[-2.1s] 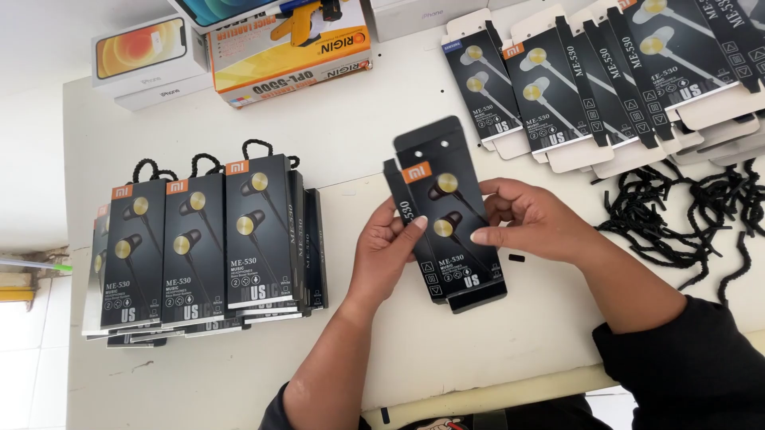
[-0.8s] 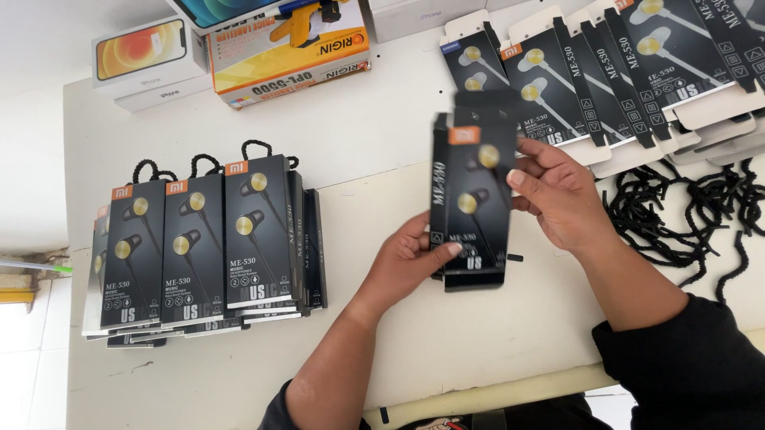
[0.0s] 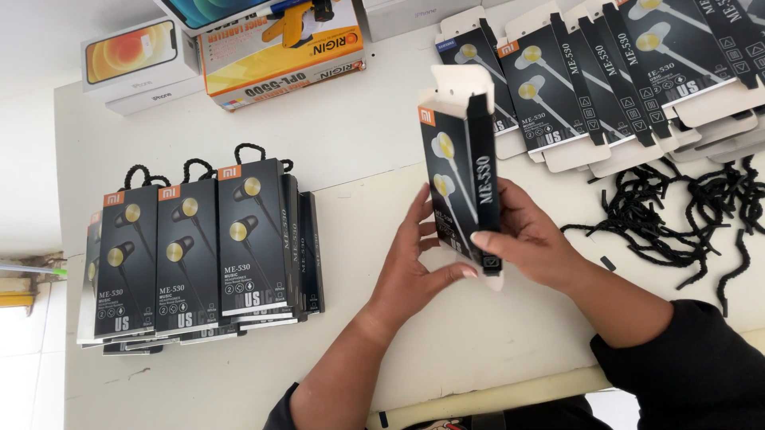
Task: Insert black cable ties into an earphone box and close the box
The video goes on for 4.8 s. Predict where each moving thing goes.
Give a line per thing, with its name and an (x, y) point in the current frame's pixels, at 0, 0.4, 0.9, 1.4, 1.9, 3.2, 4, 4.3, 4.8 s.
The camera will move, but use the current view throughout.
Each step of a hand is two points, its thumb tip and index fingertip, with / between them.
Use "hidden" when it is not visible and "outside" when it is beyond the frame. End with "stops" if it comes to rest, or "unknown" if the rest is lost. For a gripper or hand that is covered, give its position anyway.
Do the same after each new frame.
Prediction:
black ME-530 earphone box: (463, 176) (454, 179) (479, 193) (477, 190) (472, 195) (468, 218) (436, 196) (444, 180) (446, 180)
left hand: (479, 272)/(421, 186) (432, 231)/(417, 199) (442, 247)/(434, 212) (436, 234)/(454, 220) (441, 237)/(439, 229) (433, 231)/(423, 185) (403, 212)/(385, 173) (428, 236)/(421, 190) (429, 237)/(424, 189)
right hand: (481, 237)/(472, 182) (487, 216)/(470, 192) (507, 180)/(504, 160) (507, 171)/(503, 154) (491, 193)/(506, 150) (479, 204)/(481, 189) (467, 222)/(467, 205) (475, 212)/(476, 195) (474, 215)/(476, 195)

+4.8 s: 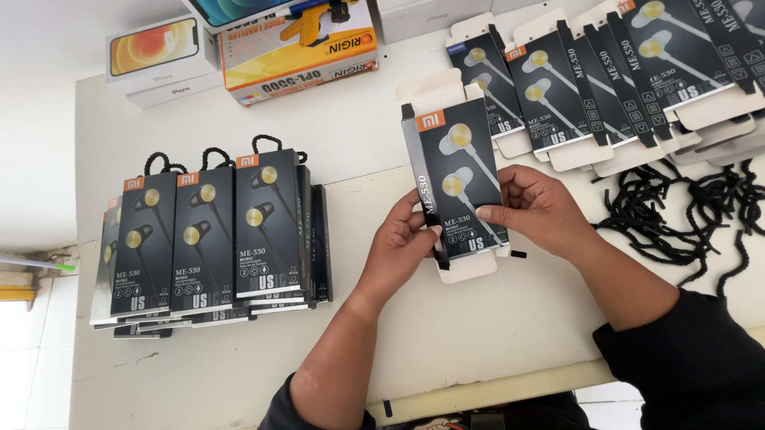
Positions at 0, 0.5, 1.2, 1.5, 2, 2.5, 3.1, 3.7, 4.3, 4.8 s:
black ME-530 earphone box: (454, 178) (453, 180) (451, 173) (454, 176) (453, 187) (458, 195) (429, 186) (428, 163) (441, 174) (437, 173)
left hand: (437, 233)/(432, 187) (437, 235)/(431, 188) (436, 226)/(427, 183) (411, 215)/(419, 186) (426, 214)/(407, 172) (435, 218)/(426, 183) (413, 199)/(408, 174) (372, 189)/(368, 184) (384, 191)/(375, 201) (380, 194)/(374, 196)
right hand: (481, 213)/(484, 194) (482, 211)/(481, 192) (498, 199)/(493, 180) (496, 201)/(491, 184) (496, 212)/(496, 195) (485, 209)/(479, 187) (479, 228)/(469, 197) (529, 159)/(520, 133) (535, 154)/(537, 126) (536, 151)/(531, 128)

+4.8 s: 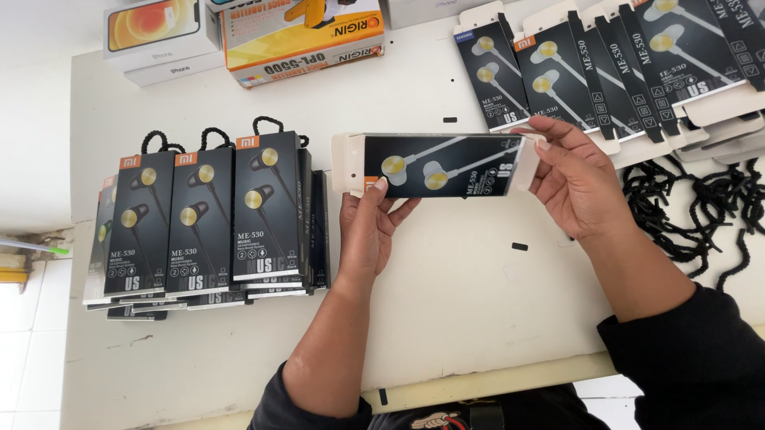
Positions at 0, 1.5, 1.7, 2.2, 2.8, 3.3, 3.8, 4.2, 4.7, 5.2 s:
black ME-530 earphone box: (440, 165) (464, 198) (471, 242) (477, 180) (485, 202) (454, 187) (423, 172) (425, 176) (428, 169) (468, 148)
left hand: (382, 184)/(375, 185) (390, 184)/(389, 177) (419, 193)/(410, 185) (446, 223)/(429, 174) (461, 244)/(466, 212) (437, 210)/(434, 181) (412, 193)/(391, 164) (410, 196)/(397, 168) (414, 197)/(388, 161) (459, 240)/(435, 174)
right hand: (539, 146)/(536, 122) (538, 155)/(529, 126) (497, 221)/(482, 186) (496, 192)/(492, 176) (509, 180)/(507, 165) (504, 186)/(490, 152) (479, 239)/(468, 183) (486, 226)/(482, 192) (497, 211)/(481, 166) (503, 196)/(501, 153)

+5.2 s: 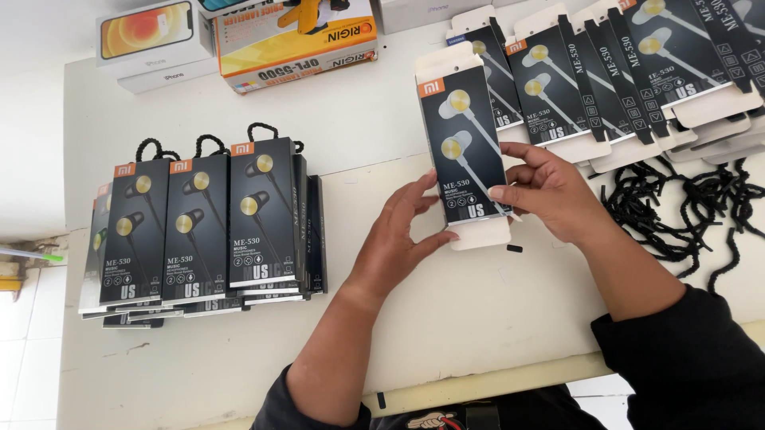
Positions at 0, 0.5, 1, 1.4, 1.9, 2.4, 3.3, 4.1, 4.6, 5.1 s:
black ME-530 earphone box: (464, 147) (454, 162) (434, 180) (453, 194) (449, 196) (460, 193) (440, 184) (447, 188) (445, 187) (438, 183)
left hand: (457, 239)/(431, 174) (452, 243)/(424, 184) (426, 203)/(403, 164) (435, 212)/(432, 179) (434, 205)/(428, 179) (416, 194)/(428, 179) (400, 192)/(404, 172) (409, 197)/(412, 176) (408, 196)/(413, 176) (390, 196)/(397, 177)
right hand: (499, 194)/(497, 152) (490, 207)/(483, 163) (486, 203)/(472, 177) (481, 207)/(475, 195) (485, 206)/(478, 178) (490, 196)/(488, 176) (499, 179)/(481, 169) (492, 201)/(481, 173) (494, 194)/(480, 172) (503, 177)/(482, 171)

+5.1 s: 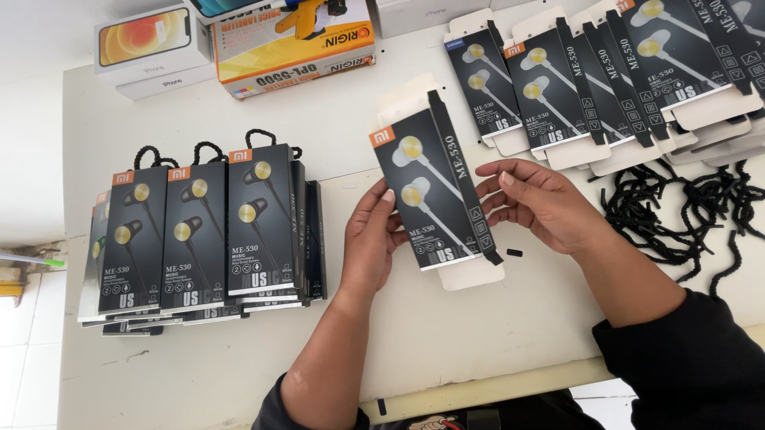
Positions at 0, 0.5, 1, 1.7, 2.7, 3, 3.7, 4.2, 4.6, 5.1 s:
black ME-530 earphone box: (435, 185) (443, 191) (442, 188) (440, 187) (441, 189) (441, 190) (425, 189) (424, 189) (417, 181) (424, 180)
left hand: (388, 199)/(395, 179) (401, 201)/(410, 180) (401, 200)/(407, 178) (401, 200)/(404, 178) (403, 198)/(406, 177) (401, 196)/(407, 178) (385, 188)/(415, 190) (390, 190)/(405, 179) (419, 204)/(400, 170) (435, 211)/(413, 174)
right hand: (500, 180)/(479, 173) (500, 177)/(478, 169) (501, 176)/(478, 165) (501, 176)/(479, 166) (498, 181)/(476, 171) (490, 197)/(473, 171) (468, 259)/(454, 219) (482, 231)/(465, 218) (464, 266)/(460, 221) (464, 257)/(448, 253)

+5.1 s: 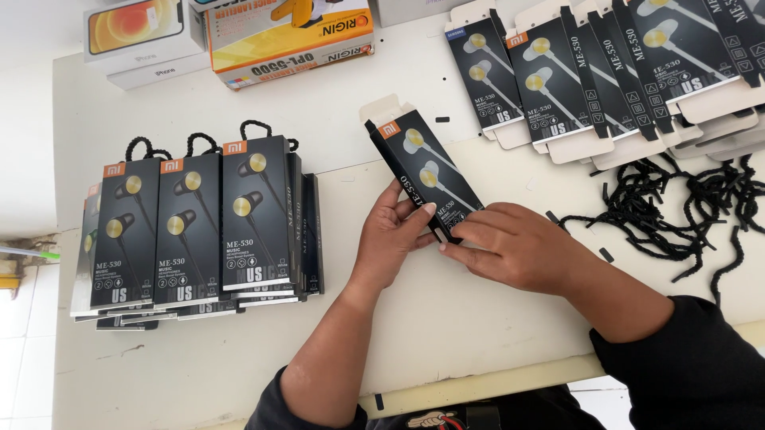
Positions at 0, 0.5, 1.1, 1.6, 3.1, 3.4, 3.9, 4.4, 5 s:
black ME-530 earphone box: (426, 176) (433, 178) (409, 172) (405, 163) (399, 160) (392, 158) (407, 173) (427, 182) (507, 211)
left hand: (436, 208)/(414, 170) (436, 208)/(420, 170) (393, 193)/(394, 165) (396, 197)/(387, 164) (422, 217)/(378, 172) (413, 209)/(362, 165) (434, 222)/(390, 181) (455, 223)/(429, 204) (459, 227)/(427, 168)
right hand: (465, 254)/(449, 250) (454, 256)/(448, 250) (474, 221)/(469, 212) (481, 207)/(485, 177) (476, 201)/(485, 175) (473, 206)/(484, 177) (479, 200)/(486, 177) (477, 200)/(487, 186) (483, 226)/(493, 199)

